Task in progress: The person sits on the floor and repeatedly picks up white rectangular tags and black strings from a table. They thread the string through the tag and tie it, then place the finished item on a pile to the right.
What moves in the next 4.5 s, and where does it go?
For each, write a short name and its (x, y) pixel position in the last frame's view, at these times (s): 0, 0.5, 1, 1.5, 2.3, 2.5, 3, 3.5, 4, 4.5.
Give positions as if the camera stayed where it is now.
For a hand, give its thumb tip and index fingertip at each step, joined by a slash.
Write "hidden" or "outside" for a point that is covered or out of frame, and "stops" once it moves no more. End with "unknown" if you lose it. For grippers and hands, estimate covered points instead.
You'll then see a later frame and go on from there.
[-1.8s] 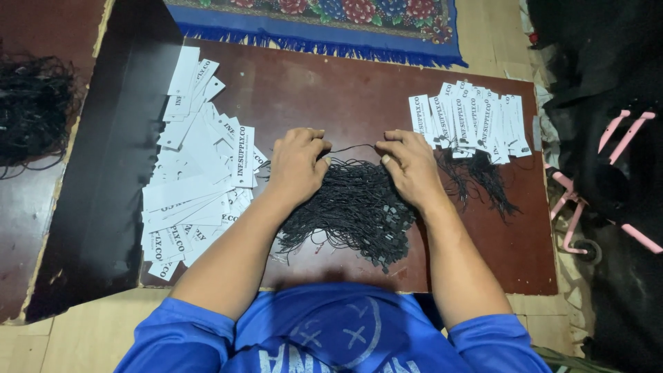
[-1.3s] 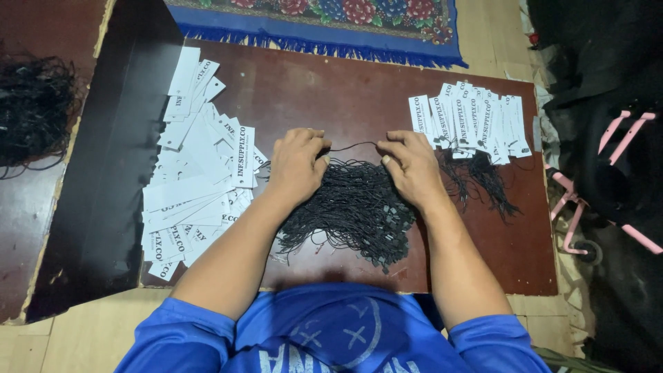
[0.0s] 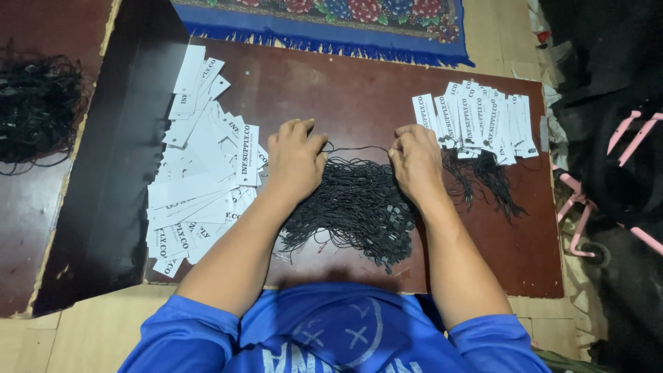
left hand: (322, 154)/(324, 141) (348, 170)/(351, 157) (336, 159)/(337, 149) (328, 153)/(331, 143) (358, 168)/(350, 165) (337, 150)/(330, 153) (315, 138)/(306, 141) (327, 143)/(319, 145) (341, 151)/(338, 151) (337, 150)/(332, 150)
right hand: (391, 152)/(395, 152) (391, 151)/(394, 154) (392, 152)/(398, 154) (392, 152)/(396, 154) (371, 158)/(374, 162) (387, 149)/(391, 152) (393, 150)/(397, 151) (376, 159)/(370, 148) (367, 167)/(353, 157) (374, 157)/(369, 149)

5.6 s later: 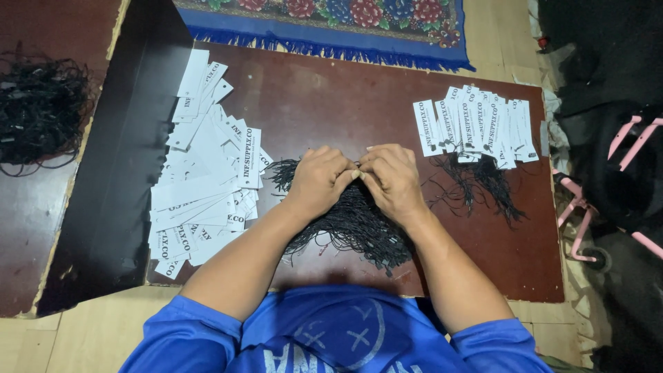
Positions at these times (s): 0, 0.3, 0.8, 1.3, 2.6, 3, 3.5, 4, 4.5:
white printed tag: (251, 157) (251, 157) (251, 157) (251, 157) (251, 157) (251, 157) (241, 141) (240, 149) (241, 136)
left hand: (357, 172)/(354, 173) (357, 171)/(353, 173) (356, 170)/(353, 173) (354, 171)/(353, 174) (327, 148)/(324, 147) (251, 148)/(236, 140) (246, 146)/(234, 137) (222, 130)/(220, 123) (235, 121)/(222, 95)
right hand: (360, 171)/(363, 173) (359, 171)/(363, 172) (359, 171)/(361, 172) (356, 172)/(359, 173) (366, 166)/(369, 170) stops

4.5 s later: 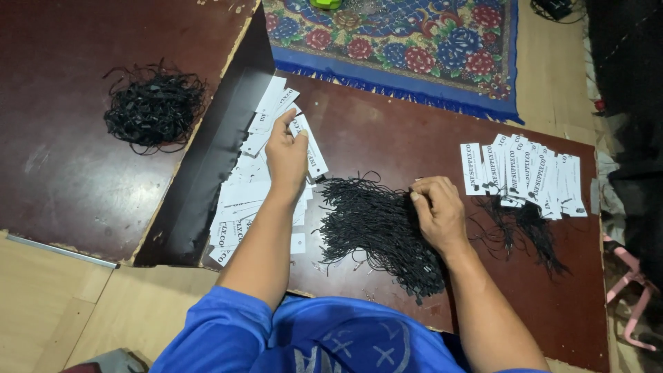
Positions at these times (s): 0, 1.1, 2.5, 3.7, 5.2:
black string: (411, 189) (416, 191) (411, 196) (397, 202) (395, 172)
white printed tag: (311, 148) (405, 187) (394, 210) (383, 220) (435, 160)
left hand: (301, 138)/(294, 115) (385, 191)/(377, 185) (400, 211)/(412, 186) (394, 199)/(395, 203) (338, 145)/(338, 147)
right hand: (413, 191)/(415, 197) (419, 190)/(417, 195) (413, 193)/(414, 200) (397, 203)/(399, 207) (443, 183)/(444, 183)

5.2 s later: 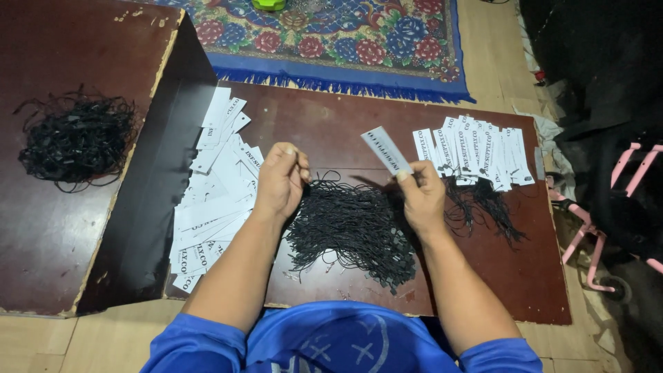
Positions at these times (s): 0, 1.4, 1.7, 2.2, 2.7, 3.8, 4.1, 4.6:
white printed tag: (387, 152) (449, 146) (449, 146) (449, 146) hidden hidden hidden hidden
left hand: (293, 150)/(293, 152) (362, 208)/(367, 194) (364, 206)/(370, 196) (347, 180)/(351, 172) (350, 176)/(354, 166) (338, 165)/(340, 170) (328, 170)/(328, 179) (285, 173)/(291, 167)
right hand: (399, 173)/(400, 173) (445, 158)/(442, 152) (412, 156)/(408, 152) (360, 168)/(355, 160) (169, 142)/(151, 128) (48, 133)/(23, 107) (239, 118)/(231, 108) (344, 169)/(340, 160)

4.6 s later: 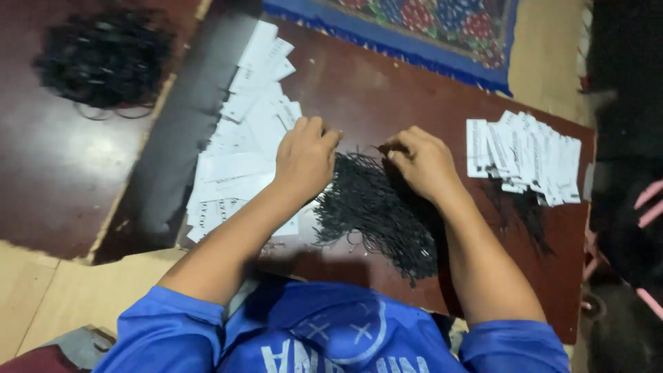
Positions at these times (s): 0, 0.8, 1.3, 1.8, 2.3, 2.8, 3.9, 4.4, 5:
black string: (363, 146) (385, 156) (400, 158) (395, 153) (400, 149) (396, 152) (395, 160) (408, 170) (418, 160)
left hand: (330, 147)/(337, 142) (382, 151)/(376, 149) (398, 168)/(400, 154) (369, 156)/(375, 157) (360, 150)/(368, 148) (379, 156)/(387, 157) (387, 165)/(394, 157) (393, 180)/(406, 147) (309, 132)/(286, 120)
right hand: (393, 156)/(391, 144) (376, 165)/(375, 162) (405, 148)/(397, 147) (423, 155)/(417, 151) (439, 157)/(435, 147) (409, 170)/(406, 146) (397, 166)/(393, 149) (392, 187)/(391, 184) (406, 171)/(404, 175)

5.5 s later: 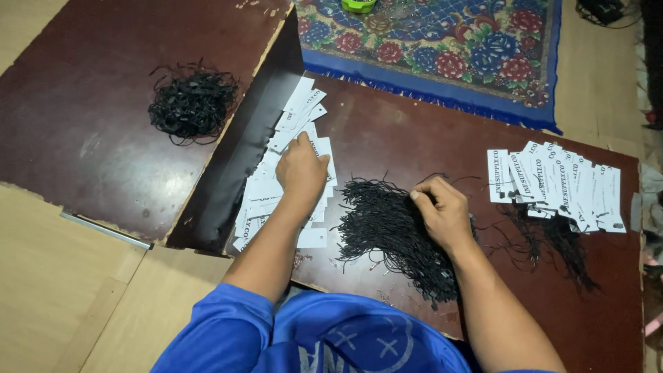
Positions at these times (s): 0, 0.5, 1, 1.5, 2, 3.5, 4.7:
black string: (430, 177) (430, 177) (425, 180) (435, 175) (431, 175) (422, 184) (419, 186)
white printed tag: (314, 150) (315, 154) (314, 137) (391, 160) (375, 163) (401, 193) (402, 201)
left hand: (323, 157)/(303, 142) (312, 154)/(294, 134) (314, 151)/(310, 155) (383, 160)/(381, 155) (379, 157)/(369, 154) (402, 186)/(417, 169) (406, 198)/(419, 180)

